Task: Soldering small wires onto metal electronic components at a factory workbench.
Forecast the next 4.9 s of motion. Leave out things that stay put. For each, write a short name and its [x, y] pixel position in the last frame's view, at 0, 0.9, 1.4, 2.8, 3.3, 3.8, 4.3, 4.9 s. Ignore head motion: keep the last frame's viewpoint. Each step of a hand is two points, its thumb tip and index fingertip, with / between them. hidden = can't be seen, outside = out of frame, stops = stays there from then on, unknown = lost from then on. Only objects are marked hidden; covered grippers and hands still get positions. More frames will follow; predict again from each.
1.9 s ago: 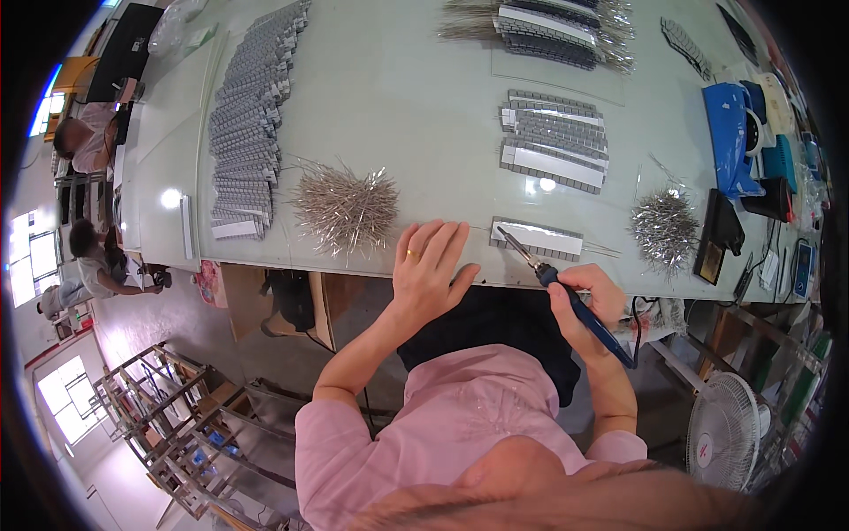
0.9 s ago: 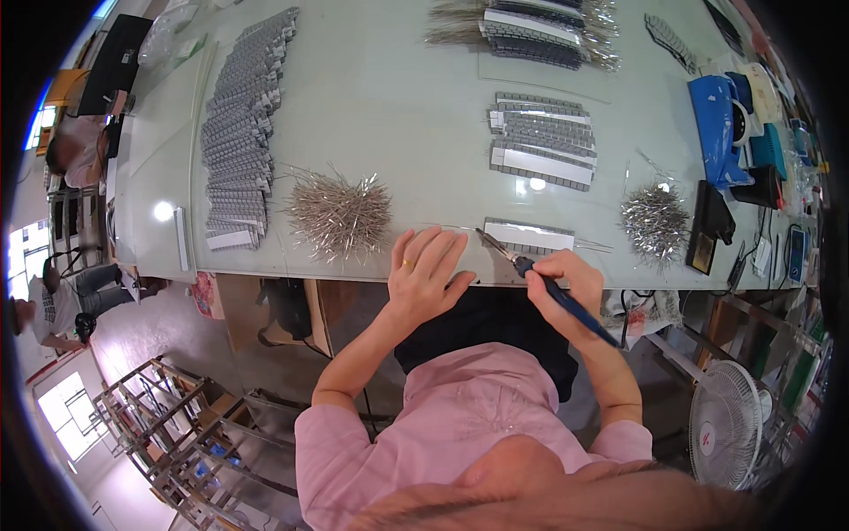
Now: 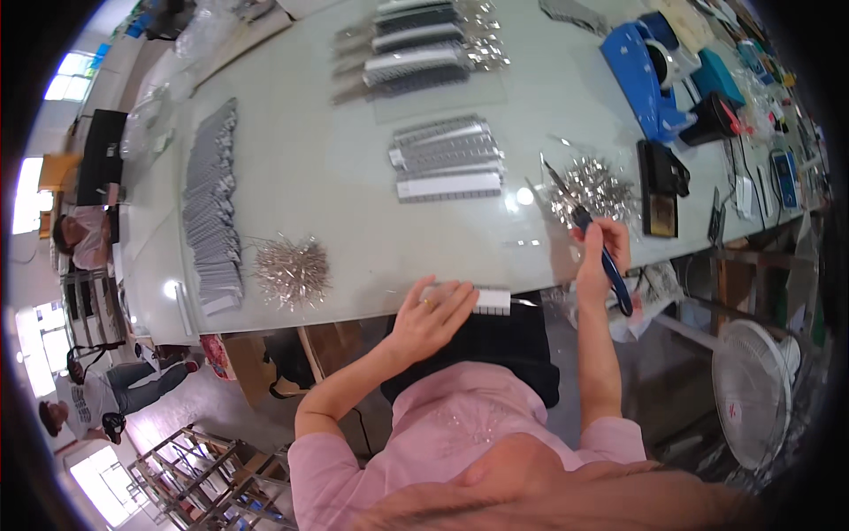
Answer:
blue-handled soldering iron: [590, 232] [593, 231] [592, 238] [565, 301] [590, 294] [554, 292] [544, 291] [520, 293]
gray and white cell strip: [464, 300] [409, 63] stops
gray and white cell strip: [450, 187] [448, 186] [449, 193] [454, 251] stops
left hand: [455, 311]/[472, 294] [445, 237]/[453, 201] [459, 239]/[459, 198] [455, 299]/[457, 260] [429, 306]/[415, 268] [373, 272]/[339, 246] [394, 276]/[373, 245] [407, 295]/[385, 261]
right hand: [589, 226]/[594, 221] [595, 222]/[596, 218] [592, 227]/[592, 225] [550, 289]/[557, 287] [592, 286]/[593, 285] [549, 285]/[554, 277] [537, 284]/[541, 276] [514, 289]/[517, 279]

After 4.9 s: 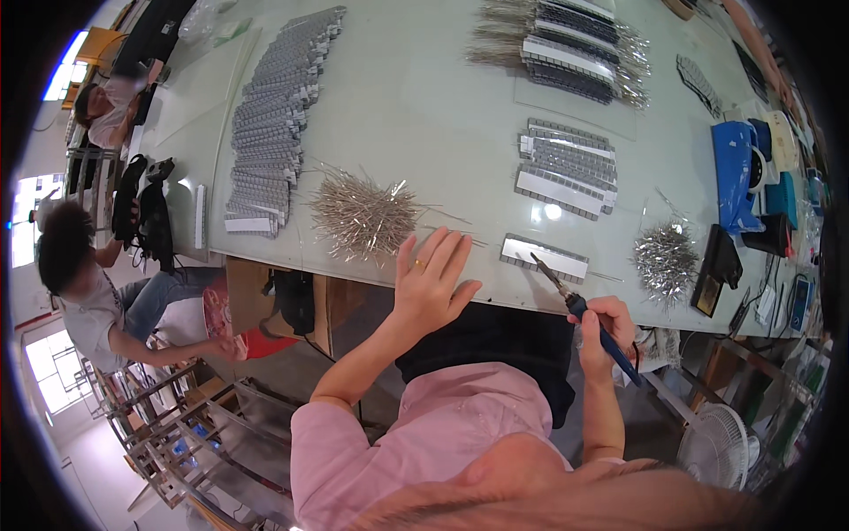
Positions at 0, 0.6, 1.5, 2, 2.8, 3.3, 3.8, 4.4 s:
blue-handled soldering iron: [588, 319] [561, 307] [598, 296] [636, 302] [660, 280] [653, 287] [650, 298] [625, 343]
gray and white cell strip: [545, 258] [545, 258] [545, 258] [541, 254] [557, 278] [578, 53] [573, 61] [573, 61]
gray and white cell strip: [558, 194] [558, 194] [558, 194] [558, 194] [558, 194] [558, 194] [543, 236] [542, 257]
left hand: [475, 282]/[468, 240] [482, 282]/[477, 240] [502, 304]/[503, 267] [545, 316]/[552, 252] [544, 288]/[561, 274] [561, 62]/[576, 50] [521, 279]/[543, 240] [516, 299]/[539, 262]
right hand: [584, 313]/[590, 305] [555, 295]/[561, 292] [595, 284]/[599, 278] [643, 298]/[642, 294] [669, 272]/[666, 272] [657, 279]/[659, 279] [654, 287]/[657, 285] [618, 329]/[627, 329]

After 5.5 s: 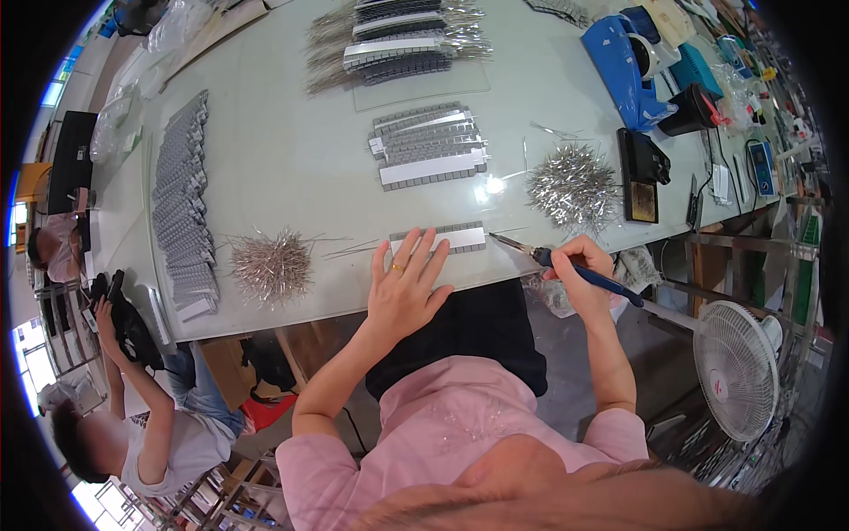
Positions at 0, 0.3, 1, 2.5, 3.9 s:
blue-handled soldering iron: [562, 264] [554, 283] [519, 285] [525, 237] [547, 229]
right hand: [552, 253]/[556, 258] [537, 274]/[547, 272] [511, 278]/[514, 272] [516, 231]/[519, 225] [544, 219]/[547, 215]

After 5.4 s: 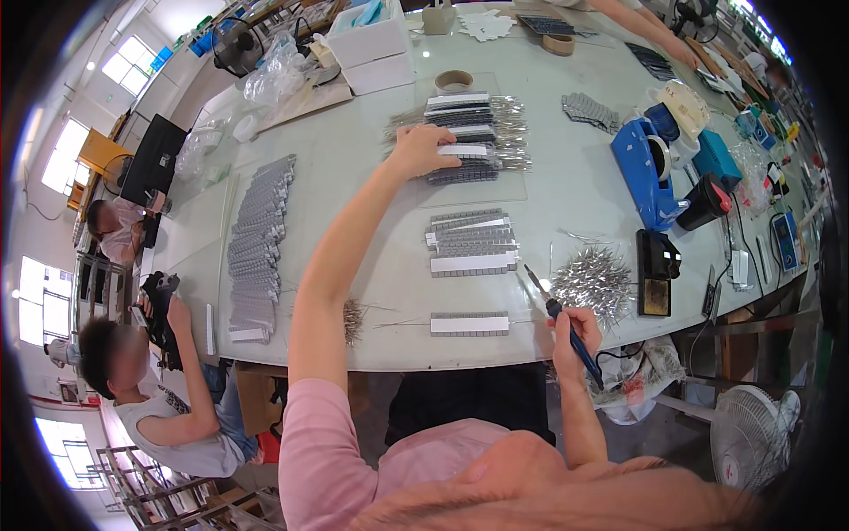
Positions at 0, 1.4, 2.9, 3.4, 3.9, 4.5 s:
blue-handled soldering iron: [564, 324] [588, 317] [486, 382] [481, 383] [480, 382] [475, 388]
gray and white cell strip: [454, 151] [464, 344] stops
left hand: [458, 165]/[452, 142] [473, 362]/[469, 328] [424, 375]/[416, 346] [424, 374]/[418, 347] unknown
right hand: [561, 315]/[563, 313] [592, 310]/[591, 307] [479, 378]/[481, 372] [472, 378]/[474, 372] [471, 377]/[472, 371] [465, 382]/[467, 377]

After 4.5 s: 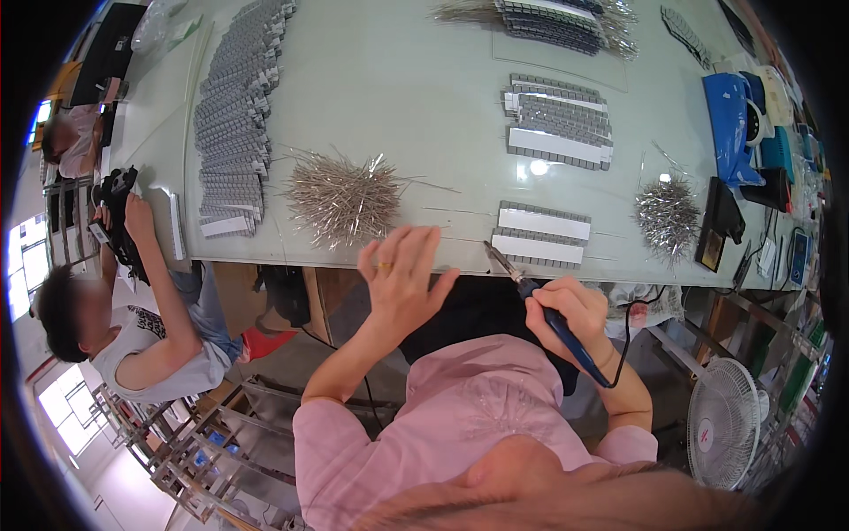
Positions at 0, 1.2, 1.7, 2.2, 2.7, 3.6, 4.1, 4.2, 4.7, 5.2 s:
blue-handled soldering iron: [547, 309] [645, 289] [654, 293] [648, 280] [654, 276] [653, 246] [653, 250] [655, 249] [663, 254] [665, 282]
gray and white cell strip: [537, 250] [541, 274] [544, 223] [538, 253] [551, 252] [544, 2] [549, 9] stops
gray and white cell strip: [544, 223] [544, 223] [544, 223] [541, 245] [553, 253] [547, 4] hidden hidden hidden hidden
gray and white cell strip: [554, 146] [554, 146] [554, 146] [554, 146] [554, 146] [554, 146] [553, 147] [544, 153] [533, 220] [533, 220]
left hand: [449, 267]/[436, 233] [518, 275]/[537, 263] [517, 234]/[545, 210] [530, 282]/[547, 250] [538, 257]/[553, 248] [542, 2]/outside [541, 180]/[561, 145] [531, 208]/[550, 167] [600, 269]/[617, 227] [558, 263]/[587, 233]
right hand: [531, 299]/[540, 295] [648, 283]/[650, 278] [658, 288]/[659, 283] [653, 274]/[652, 271] [660, 266]/[659, 262] [658, 237]/[657, 234] [659, 238]/[658, 235] [659, 238]/[659, 236] [668, 243]/[668, 240] [674, 279]/[671, 274]

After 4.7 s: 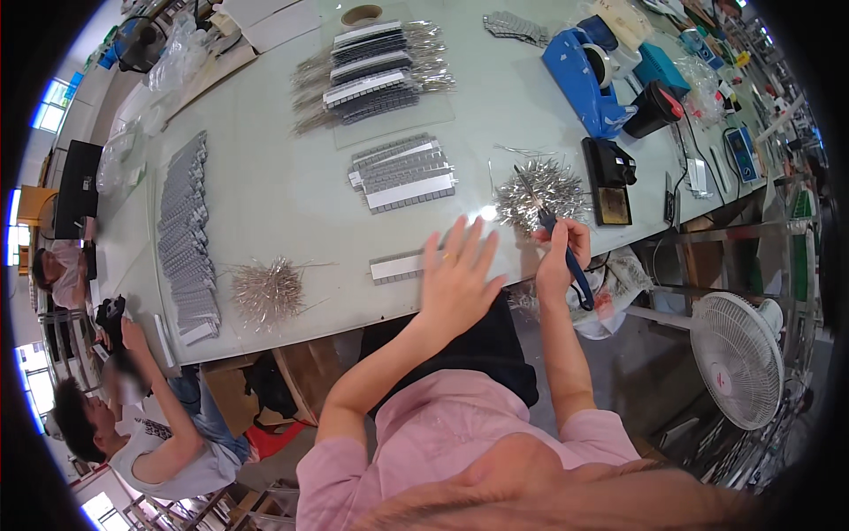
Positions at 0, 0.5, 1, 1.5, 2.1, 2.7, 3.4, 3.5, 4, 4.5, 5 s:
blue-handled soldering iron: [557, 238] [571, 261] [541, 299] [518, 303] [538, 289] [452, 308] [433, 308] [430, 310] [445, 273] [526, 263] [543, 244]
gray and white cell strip: [415, 264] [415, 264] [413, 271] [414, 270] [414, 271] [414, 271] [414, 271] [414, 271] [414, 271] [412, 272] [425, 302]
left hand: [495, 280]/[490, 236] [458, 291]/[469, 254] [428, 311]/[430, 276] [429, 311]/[431, 276] [348, 322]/[325, 296] [375, 317]/[358, 287] [379, 316]/[362, 284] [379, 316]/[362, 284] [403, 341]/[395, 319] [445, 311]/[418, 264] [420, 311]/[425, 294]
right hand: [557, 224]/[557, 222] [578, 253]/[575, 251] [536, 292]/[538, 289] [506, 298]/[511, 291] [537, 282]/[539, 278] [440, 305]/[443, 298] [419, 306]/[422, 298] [416, 308]/[418, 300] [432, 274]/[437, 271] [522, 250]/[522, 251] [541, 231]/[541, 232]

